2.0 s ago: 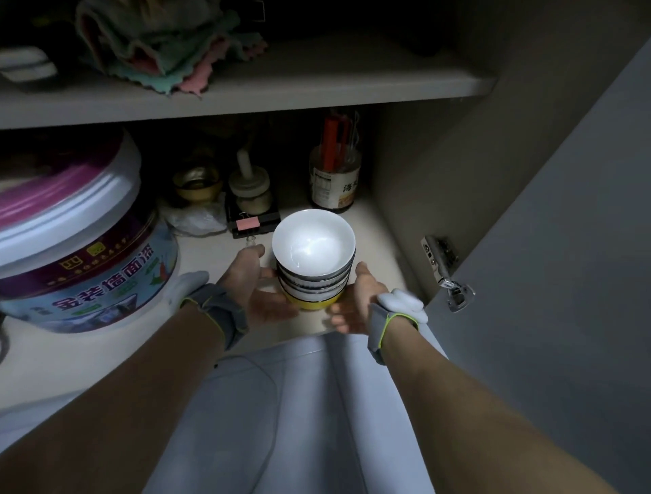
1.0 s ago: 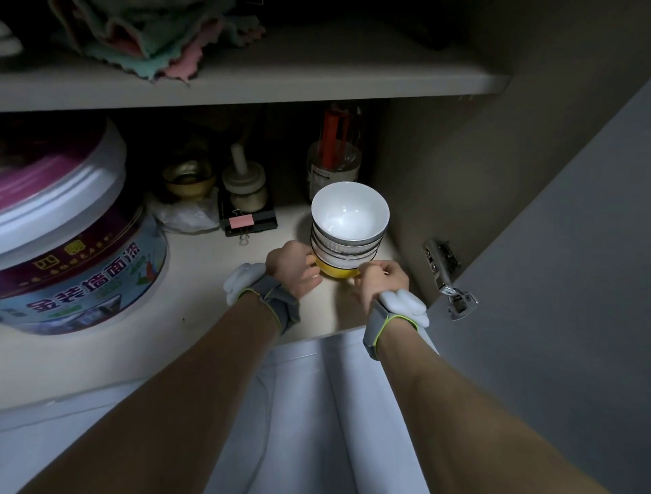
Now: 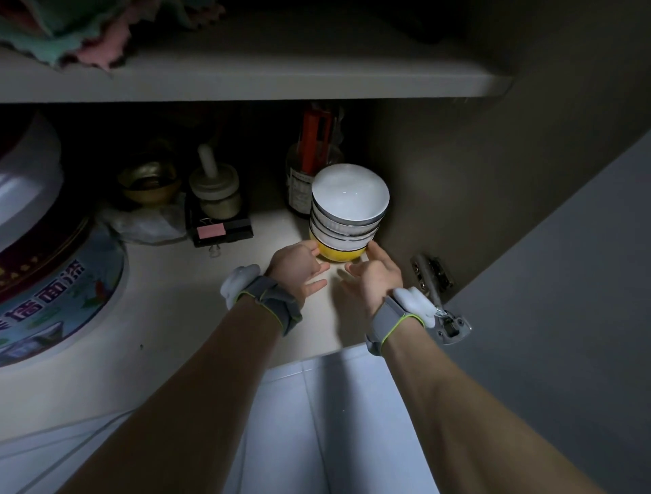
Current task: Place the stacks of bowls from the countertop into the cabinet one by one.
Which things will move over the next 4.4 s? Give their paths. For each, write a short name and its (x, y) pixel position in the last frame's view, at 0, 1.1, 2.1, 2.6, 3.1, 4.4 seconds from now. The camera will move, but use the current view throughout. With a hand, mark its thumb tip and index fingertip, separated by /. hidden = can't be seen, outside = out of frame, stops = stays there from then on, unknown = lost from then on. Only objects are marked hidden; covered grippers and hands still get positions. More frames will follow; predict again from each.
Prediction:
left hand: (314, 271)/(323, 245) (298, 279)/(306, 280) unknown
right hand: (349, 273)/(360, 242) (339, 269)/(340, 270) unknown

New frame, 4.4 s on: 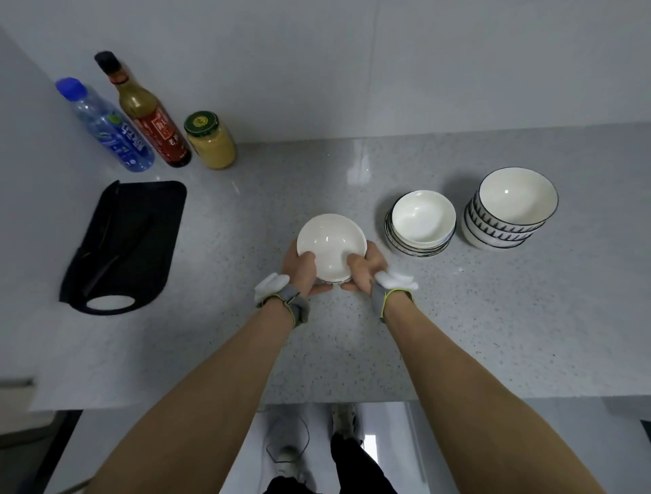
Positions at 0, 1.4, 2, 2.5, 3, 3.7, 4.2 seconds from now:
white bowl stack with striped bottom bowl: (332, 249) (341, 473) (339, 388) (337, 341) (340, 338) stops
left hand: (313, 257)/(310, 239) outside/(322, 467) (334, 400)/(327, 382) (327, 352)/(325, 343) (331, 342)/(328, 341) (332, 333)/(334, 330) (329, 328)/(333, 330)
right hand: (350, 255)/(355, 242) outside/(379, 453) (349, 397)/(358, 375) (345, 352)/(350, 336) (349, 342)/(348, 338) (356, 337)/(357, 330) (356, 335)/(354, 333)

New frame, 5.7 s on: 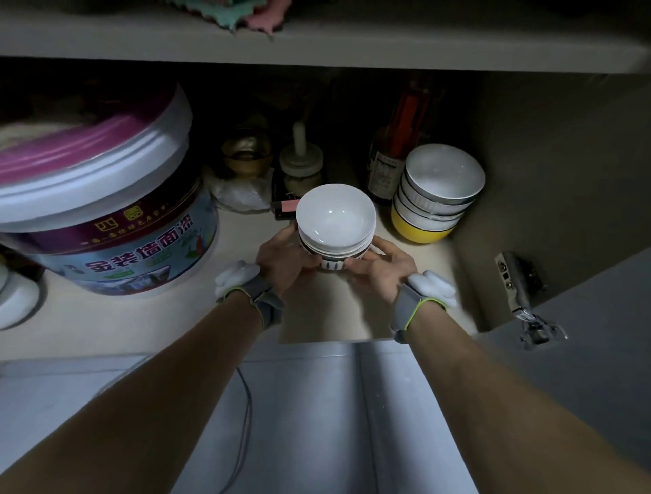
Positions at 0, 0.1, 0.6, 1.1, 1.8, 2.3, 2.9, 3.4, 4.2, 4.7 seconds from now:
white bowl stack with striped bottom bowl: (336, 226) (337, 221) (353, 211) (359, 206) (363, 203) stops
left hand: (317, 251)/(315, 223) (320, 252)/(313, 216) (333, 242)/(325, 208) (339, 238)/(337, 195) (332, 243)/(330, 248) (327, 303)/(322, 301) unknown
right hand: (345, 264)/(363, 240) (345, 256)/(365, 240) (357, 247)/(378, 236) (364, 241)/(382, 234) (359, 242)/(364, 252) (383, 281)/(368, 276) unknown

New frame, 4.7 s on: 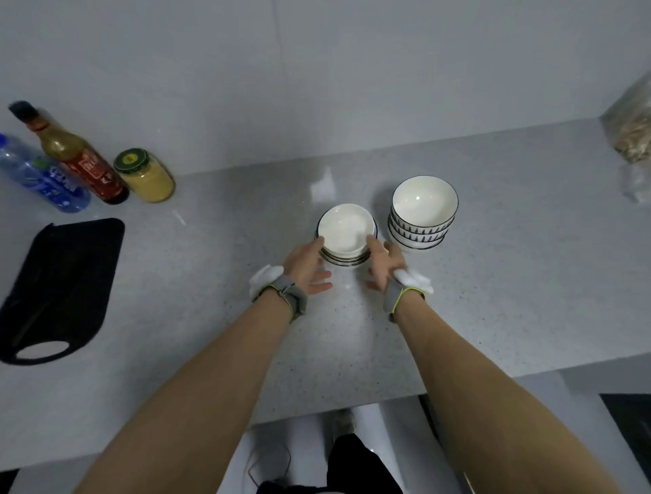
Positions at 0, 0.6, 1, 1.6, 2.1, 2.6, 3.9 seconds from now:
dark-rimmed white bowl stack: (346, 234) (347, 236) (327, 280) (284, 420) (277, 486) (300, 462) (292, 379)
left hand: (325, 237)/(325, 250) (332, 234)/(330, 233) (308, 291)/(307, 277) (258, 443)/(263, 410) outside/(249, 464) (286, 477)/(283, 448) (285, 392)/(283, 379)
right hand: (366, 230)/(379, 241) (361, 240)/(363, 233) (343, 287)/(346, 274) (306, 442)/(308, 409) outside/(299, 466) (317, 472)/(310, 449) (301, 380)/(299, 373)

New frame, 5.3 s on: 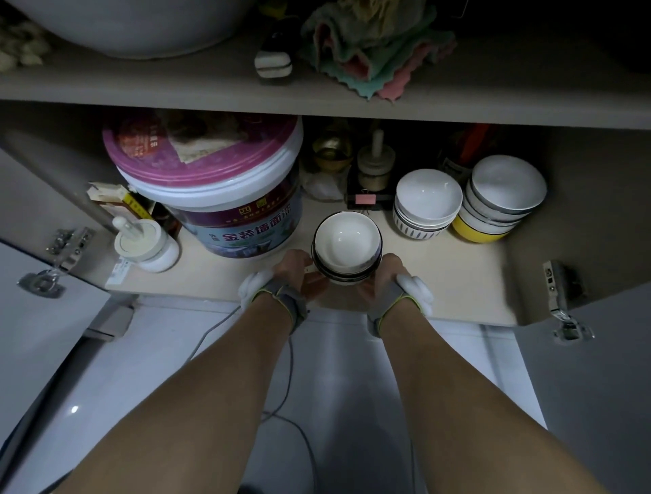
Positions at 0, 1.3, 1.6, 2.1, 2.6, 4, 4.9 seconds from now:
dark-rimmed white bowl stack: (347, 247) (330, 208) stops
left hand: (312, 260)/(316, 261) (307, 247)/(309, 233) (318, 253)/(328, 247) (319, 307)/(315, 310) unknown
right hand: (365, 261)/(381, 263) (343, 256)/(343, 225) (354, 263)/(348, 250) (399, 257)/(404, 252) unknown

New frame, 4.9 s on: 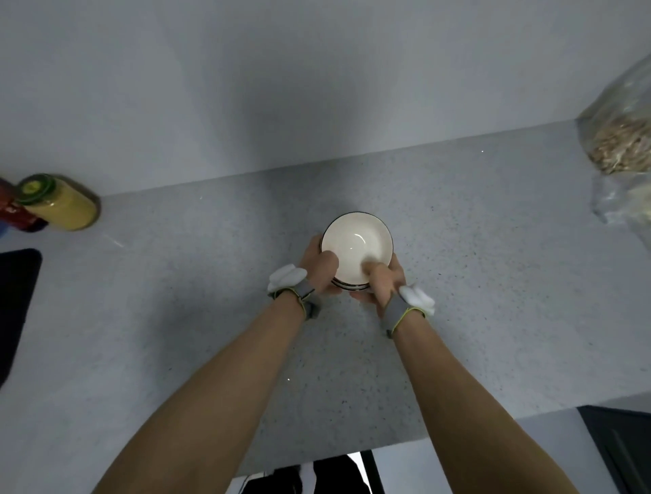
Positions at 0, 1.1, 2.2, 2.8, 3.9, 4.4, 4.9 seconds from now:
tall stack of black-striped bowls: (356, 251) outside (246, 481) (272, 393) (276, 376) stops
left hand: (333, 263)/(335, 240) outside outside (248, 427)/(247, 407) (259, 408)/(257, 391) (261, 395)/(261, 387) (250, 398)/(260, 396)
right hand: (366, 265)/(373, 245) outside outside/(238, 489) (267, 423)/(267, 409) (272, 399)/(281, 392) (266, 397)/(278, 385) (286, 386)/(279, 393)

